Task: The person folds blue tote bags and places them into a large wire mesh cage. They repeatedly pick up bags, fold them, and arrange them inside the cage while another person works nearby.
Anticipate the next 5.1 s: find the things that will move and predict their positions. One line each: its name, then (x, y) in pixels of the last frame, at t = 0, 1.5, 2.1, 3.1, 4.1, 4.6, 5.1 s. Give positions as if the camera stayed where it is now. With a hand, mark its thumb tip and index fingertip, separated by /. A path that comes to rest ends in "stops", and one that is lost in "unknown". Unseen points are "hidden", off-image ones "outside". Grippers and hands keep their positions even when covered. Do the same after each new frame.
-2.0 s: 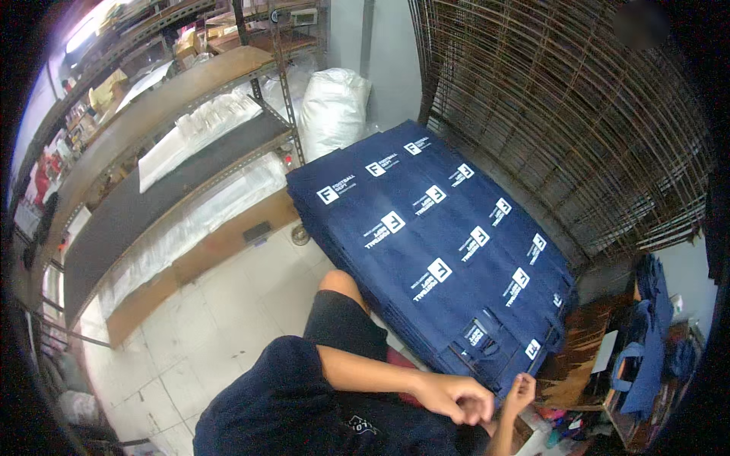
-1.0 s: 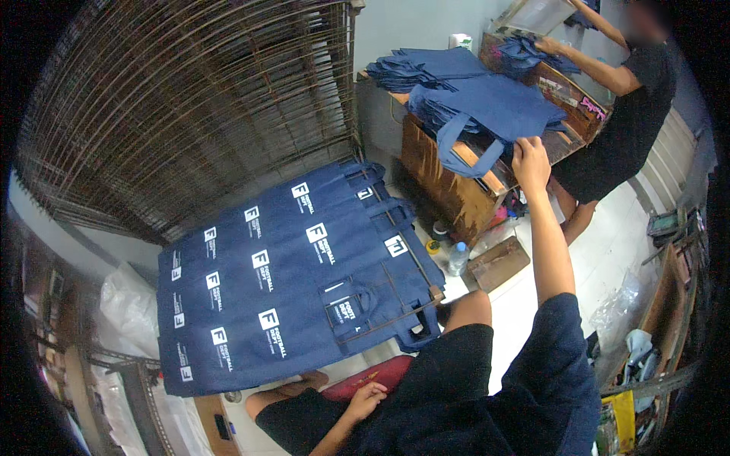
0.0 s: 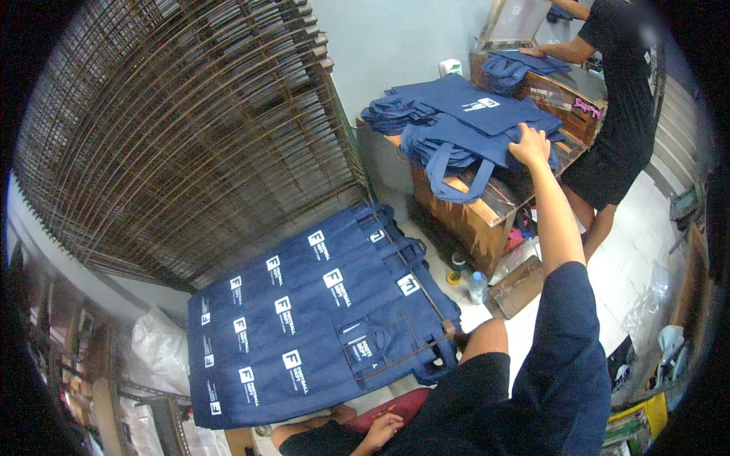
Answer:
navy printed tote bag: (479, 109) (408, 369) (373, 419) (360, 349) (358, 350) stops
left hand: (401, 422)/(403, 419) (300, 359)/(360, 330) (362, 430)/(348, 406) (334, 388)/(327, 382) (330, 389)/(325, 388) (328, 391)/(323, 390) (341, 397)/(319, 385)
right hand: (514, 146)/(522, 126) (651, 142)/(612, 85) (509, 305)/(496, 275) (455, 303)/(452, 301) (453, 311)/(450, 308) (453, 316)/(449, 312) (464, 282)/(462, 272)

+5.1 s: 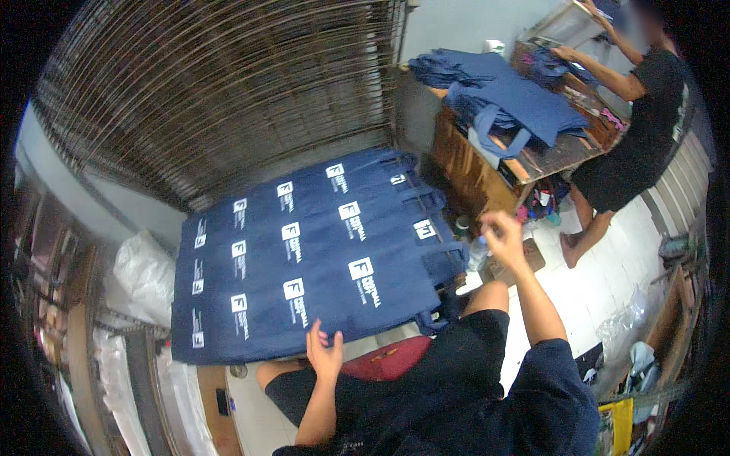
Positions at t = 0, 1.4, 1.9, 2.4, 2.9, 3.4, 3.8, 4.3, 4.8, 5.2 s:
navy printed tote bag: hidden (521, 85) (527, 157) (458, 246) (411, 187) (386, 178) stops
left hand: (340, 335)/(319, 321) (387, 361)/(377, 349) (475, 219)/(504, 224) (433, 328)/(422, 292) (402, 251)/(383, 219) (306, 336)/(281, 317) (319, 407)/(295, 395) stops
right hand: (485, 230)/(485, 220) (551, 75)/(548, 74) (591, 218)/(601, 200) (509, 307)/(509, 281) (472, 227)/(467, 206) (430, 194)/(426, 184) stops

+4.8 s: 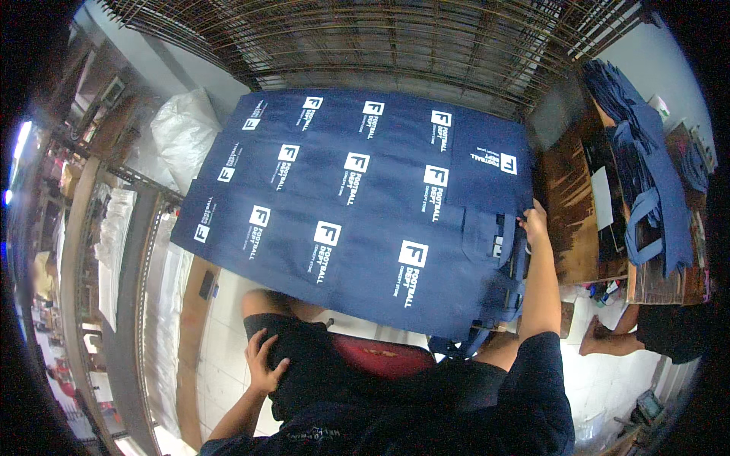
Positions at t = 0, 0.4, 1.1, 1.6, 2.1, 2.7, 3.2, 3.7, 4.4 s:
navy printed tote bag: hidden hidden hidden (660, 162) (660, 162) (660, 162) (660, 162) (660, 162) (649, 238)
left hand: (290, 362)/(275, 339) (290, 363)/(275, 339) (288, 359)/(275, 340) (372, 189)/(356, 178) (375, 185)/(359, 172) (368, 184)/(358, 175) (367, 182)/(355, 173) (374, 191)/(361, 173) (642, 288)/(626, 267)
right hand: (524, 212)/(526, 196) (526, 210)/(530, 196) (537, 215)/(548, 203) (594, 286)/(602, 271) (584, 322)/(590, 311) (583, 319)/(589, 308) (588, 325)/(597, 314) (677, 251)/(688, 240) (639, 313)/(645, 294)

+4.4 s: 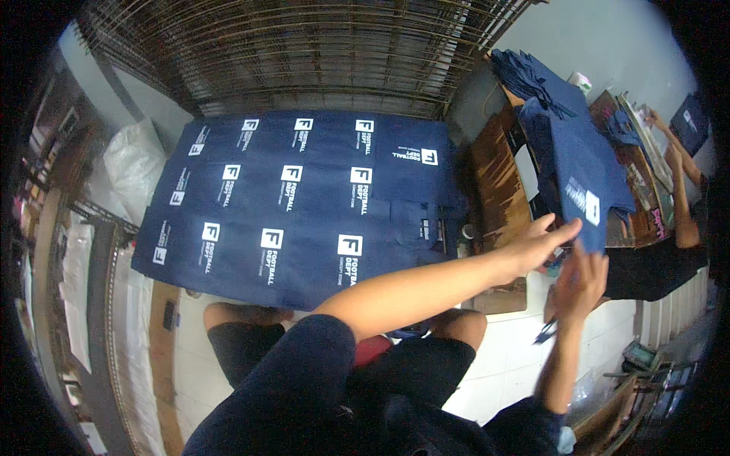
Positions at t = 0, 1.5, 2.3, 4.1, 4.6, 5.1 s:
navy printed tote bag: (579, 196) (415, 229) stops
rusty wire mesh drying shelf: (314, 51) (314, 51) (314, 51) (321, 122) (299, 194) (267, 201)
left hand: (567, 227)/(552, 218) (375, 265)/(371, 248) (355, 251)/(344, 231) (336, 125)/(323, 118) (345, 307)/(336, 291) (366, 404)/(363, 361)
right hand: (575, 253)/(576, 235) (459, 279)/(463, 273) (462, 282)/(466, 278) (705, 207)/(709, 200) unknown

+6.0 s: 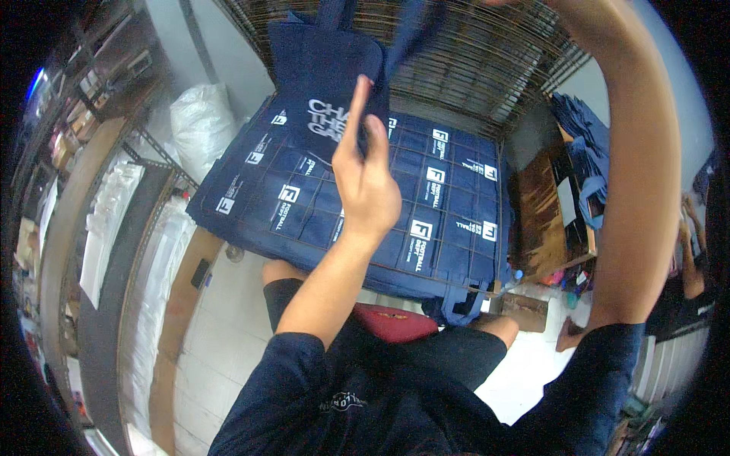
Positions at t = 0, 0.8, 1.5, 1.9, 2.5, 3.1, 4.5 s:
navy printed tote bag: (328, 91) (374, 149) (266, 95) (284, 116) (285, 114) (286, 113) (279, 111)
left hand: (373, 117)/(359, 81) (341, 98)/(344, 80) (263, 180)/(226, 191) (333, 207)/(306, 193) (332, 208)/(309, 189) (330, 206)/(310, 186) (300, 314)/(301, 291)
right hand: outside (453, 249)/(452, 237) (300, 129)/(306, 115) (314, 132)/(320, 123) (319, 128)/(324, 120) (318, 125)/(325, 120) (610, 185)/(615, 175)

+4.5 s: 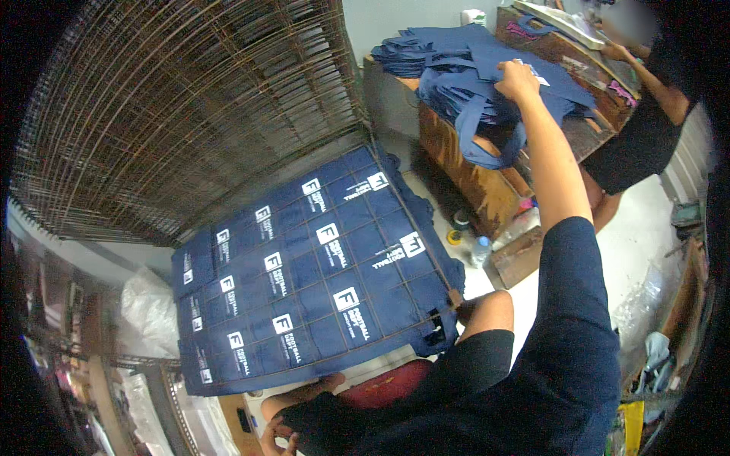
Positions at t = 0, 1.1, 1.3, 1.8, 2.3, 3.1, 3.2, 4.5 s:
navy printed tote bag: (519, 71) (479, 200) (377, 253) (288, 326) (217, 260) (225, 248) (225, 247) (222, 242)
left hand: (297, 434)/(285, 418) (274, 276)/(362, 239) (220, 302)/(228, 261) (240, 345)/(218, 308) (187, 286)/(172, 272) (210, 277)/(204, 277) (210, 277)/(203, 277) (370, 403)/(364, 389)
right hand: (503, 84)/(502, 69) outside (559, 76)/(509, 47) (410, 262)/(390, 267) (293, 204)/(293, 194) (274, 197)/(280, 184) (274, 197)/(281, 184) (560, 135)/(568, 126)

